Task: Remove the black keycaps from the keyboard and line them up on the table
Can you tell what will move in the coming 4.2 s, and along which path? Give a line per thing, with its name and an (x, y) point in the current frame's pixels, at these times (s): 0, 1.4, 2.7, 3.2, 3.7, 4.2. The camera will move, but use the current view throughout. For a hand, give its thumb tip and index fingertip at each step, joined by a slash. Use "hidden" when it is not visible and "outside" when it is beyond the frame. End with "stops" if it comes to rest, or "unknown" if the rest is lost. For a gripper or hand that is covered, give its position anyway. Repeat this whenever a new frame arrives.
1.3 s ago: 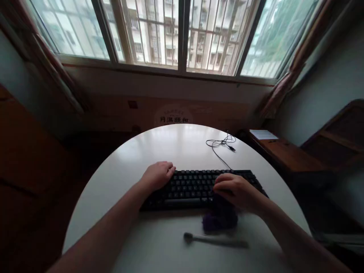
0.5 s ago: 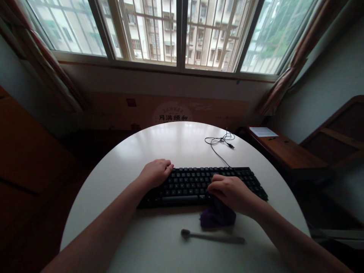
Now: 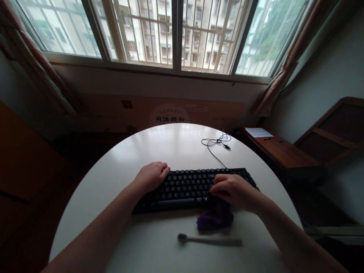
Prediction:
purple cloth: (216, 216) (215, 217) (316, 218) (248, 221) (247, 218) (248, 216)
right hand: (215, 194)/(211, 196) (215, 199)/(211, 200) (296, 184)/(291, 177) (227, 196)/(222, 193) (233, 191)/(227, 191) (237, 191)/(229, 190)

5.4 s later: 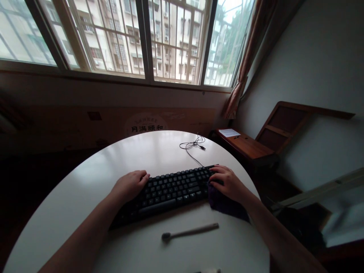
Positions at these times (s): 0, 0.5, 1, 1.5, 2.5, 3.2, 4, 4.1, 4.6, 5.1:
purple cloth: (225, 202) (260, 188) (247, 206) (222, 196) (230, 195) (248, 211) (230, 197) stops
right hand: (213, 182)/(210, 182) (262, 161)/(261, 162) (226, 183)/(224, 185) (207, 181)/(207, 178) (233, 178)/(230, 176) (242, 197)/(238, 194) (218, 182)/(217, 164) stops

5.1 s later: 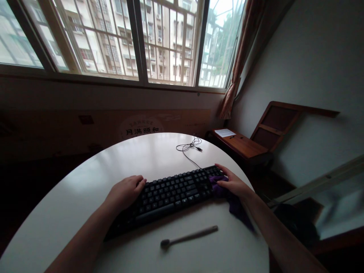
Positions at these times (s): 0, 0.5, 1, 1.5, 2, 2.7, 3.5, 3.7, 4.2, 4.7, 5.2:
purple cloth: (230, 197) (230, 197) (230, 197) (230, 196) (266, 223) (240, 194) (238, 192) (246, 194) (233, 195) (230, 191) (228, 193)
right hand: (218, 182)/(215, 164) (219, 181)/(215, 163) (220, 181)/(217, 162) (225, 180)/(222, 171) (268, 205)/(259, 197) (222, 181)/(226, 180) (222, 177)/(226, 178) (238, 182)/(237, 180) (226, 181)/(225, 181) (226, 185)/(222, 183) (225, 185)/(219, 182)

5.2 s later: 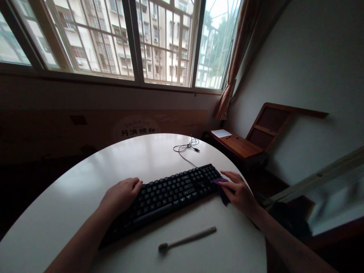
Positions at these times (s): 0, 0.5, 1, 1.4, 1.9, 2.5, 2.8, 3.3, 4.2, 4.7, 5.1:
purple cloth: (226, 193) (222, 193) (222, 192) (224, 191) (226, 190) (214, 192) (216, 190) (215, 190) (214, 193) (211, 191) (212, 194)
right hand: (223, 185)/(217, 182) (221, 188)/(216, 185) (222, 187)/(216, 184) (226, 185)/(219, 181) (228, 181)/(223, 179) (213, 190)/(207, 187) (214, 193)/(209, 193) (213, 192)/(206, 189) (211, 195)/(205, 194) (209, 196)/(202, 193) (209, 192)/(203, 190)

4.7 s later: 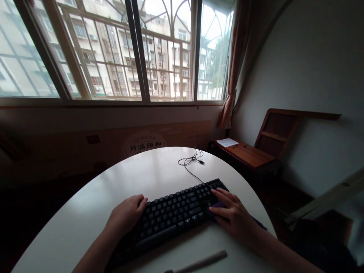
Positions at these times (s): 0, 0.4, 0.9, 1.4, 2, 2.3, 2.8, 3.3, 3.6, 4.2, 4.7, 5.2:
purple cloth: (219, 209) (221, 212) (220, 211) (223, 215) (235, 223) (236, 225) (215, 212) (206, 216) (203, 216) (208, 217) (206, 215) (198, 216)
right hand: (218, 214)/(210, 211) (217, 209)/(210, 208) (212, 216)/(207, 215) (216, 210)/(214, 212) (213, 203)/(209, 204) (212, 215)/(206, 212) (206, 212)/(204, 211) (207, 216)/(203, 218) (202, 219)/(203, 222) (205, 217)/(207, 220) (204, 217)/(204, 220) (194, 222)/(196, 225)

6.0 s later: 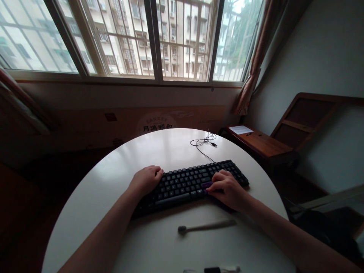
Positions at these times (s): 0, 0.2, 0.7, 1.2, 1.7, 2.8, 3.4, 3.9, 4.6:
purple cloth: (209, 189) (207, 188) (209, 189) (210, 192) (215, 206) (216, 203) (215, 205) (217, 204) (210, 204)
right hand: (208, 191)/(208, 194) (205, 192)/(204, 194) (205, 193)/(204, 195) (208, 191)/(207, 193) (199, 194)/(202, 199) (203, 193)/(203, 196) (201, 194)/(202, 197) (206, 193)/(205, 195) (200, 197)/(199, 198)

